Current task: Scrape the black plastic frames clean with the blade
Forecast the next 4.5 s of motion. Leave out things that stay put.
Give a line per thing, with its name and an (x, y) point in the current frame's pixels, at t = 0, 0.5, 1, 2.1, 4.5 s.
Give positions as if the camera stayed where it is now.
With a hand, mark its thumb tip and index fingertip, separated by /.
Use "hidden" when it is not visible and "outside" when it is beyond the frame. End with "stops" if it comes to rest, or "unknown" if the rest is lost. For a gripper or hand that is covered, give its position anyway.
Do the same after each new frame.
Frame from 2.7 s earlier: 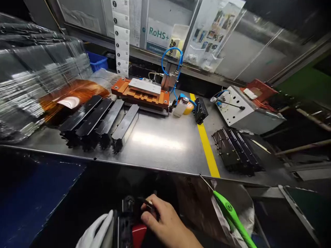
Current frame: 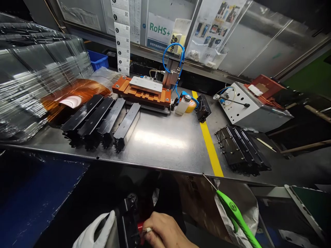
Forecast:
black plastic frame: hidden hidden (100, 226) (98, 227) (113, 213)
metal scraping blade: (146, 230) (148, 210) (140, 219) (148, 210) (151, 223)
right hand: (146, 239)/(142, 240) (147, 218)/(146, 227) (139, 223)/(135, 236) (150, 212)/(145, 202) (153, 216)/(145, 223)

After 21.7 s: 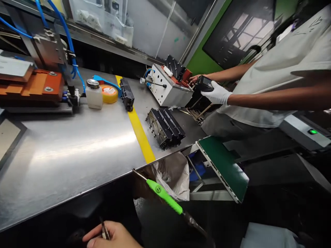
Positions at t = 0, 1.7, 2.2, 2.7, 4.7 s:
metal scraping blade: (104, 229) hidden hidden outside outside

